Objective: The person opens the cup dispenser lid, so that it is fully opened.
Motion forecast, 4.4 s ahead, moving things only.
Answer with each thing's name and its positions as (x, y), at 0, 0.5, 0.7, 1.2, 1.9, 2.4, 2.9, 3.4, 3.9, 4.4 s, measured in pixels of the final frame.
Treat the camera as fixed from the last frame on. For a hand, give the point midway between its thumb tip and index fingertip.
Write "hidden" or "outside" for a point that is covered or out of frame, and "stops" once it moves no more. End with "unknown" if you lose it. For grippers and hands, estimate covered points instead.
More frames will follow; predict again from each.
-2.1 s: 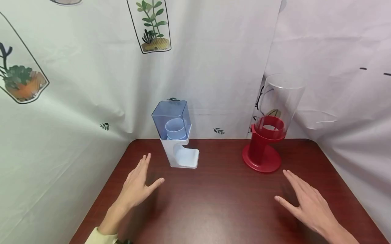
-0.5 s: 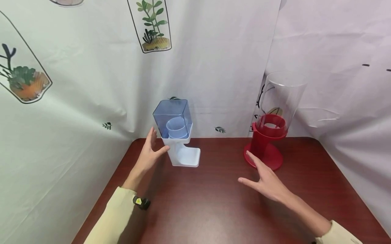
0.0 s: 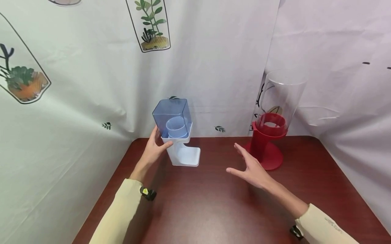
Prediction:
translucent blue dispenser lid: (172, 117) (172, 117) (172, 117) (172, 117) (173, 118) (179, 122) (184, 126) (190, 132) (195, 136) (198, 140)
white cup dispenser base: (179, 145) (180, 145) (179, 145) (179, 144) (180, 146) (185, 151) (191, 155) (196, 161) (201, 167) (205, 169)
left hand: (161, 132) (166, 131) (167, 131) (168, 129) (170, 130) (176, 134) (182, 138) (186, 145) (192, 151) (193, 153)
right hand: (229, 159) (214, 149) (211, 143) (199, 135) (187, 125) (186, 121) (190, 122) (196, 128) (201, 134) (206, 138)

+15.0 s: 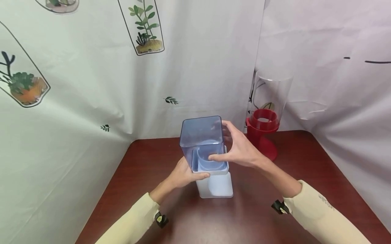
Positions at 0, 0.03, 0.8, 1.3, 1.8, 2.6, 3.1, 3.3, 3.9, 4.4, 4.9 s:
translucent blue dispenser lid: (203, 142) (203, 142) (214, 139) (220, 138) (224, 139) (242, 141) (253, 140) (256, 142) (268, 153) (271, 164) (268, 172)
right hand: (210, 141) (210, 141) (221, 138) (227, 137) (230, 139) (247, 140) (258, 141) (262, 144) (275, 155) (278, 165) (276, 171)

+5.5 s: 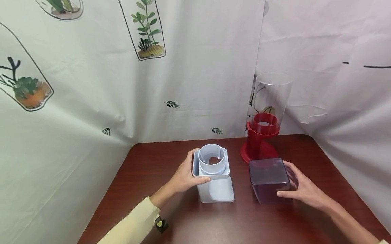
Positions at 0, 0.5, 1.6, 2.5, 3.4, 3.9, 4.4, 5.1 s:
translucent blue dispenser lid: (269, 180) (274, 181) (276, 182) (276, 183) (276, 179) (277, 176) (279, 174) (282, 172)
white cup dispenser base: (213, 176) (213, 176) (213, 177) (213, 176) (199, 172) (187, 169) (172, 167) (155, 167)
right hand: (278, 178) (281, 181) (286, 181) (285, 176) (285, 172) (287, 170) (289, 167) (293, 165)

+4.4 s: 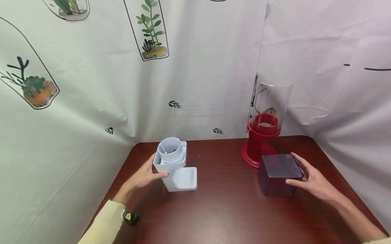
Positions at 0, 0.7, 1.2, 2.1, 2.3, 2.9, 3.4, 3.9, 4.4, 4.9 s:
white cup dispenser base: (173, 166) (157, 166) (150, 163) stops
left hand: (162, 164) (144, 164) (137, 163) (136, 163) (131, 158) (117, 124) (155, 105) (198, 112) (224, 124) (241, 132)
right hand: (290, 168) (294, 166) (294, 166) (293, 165) (293, 165) (296, 159) (298, 153) (297, 141) (289, 132) (281, 124)

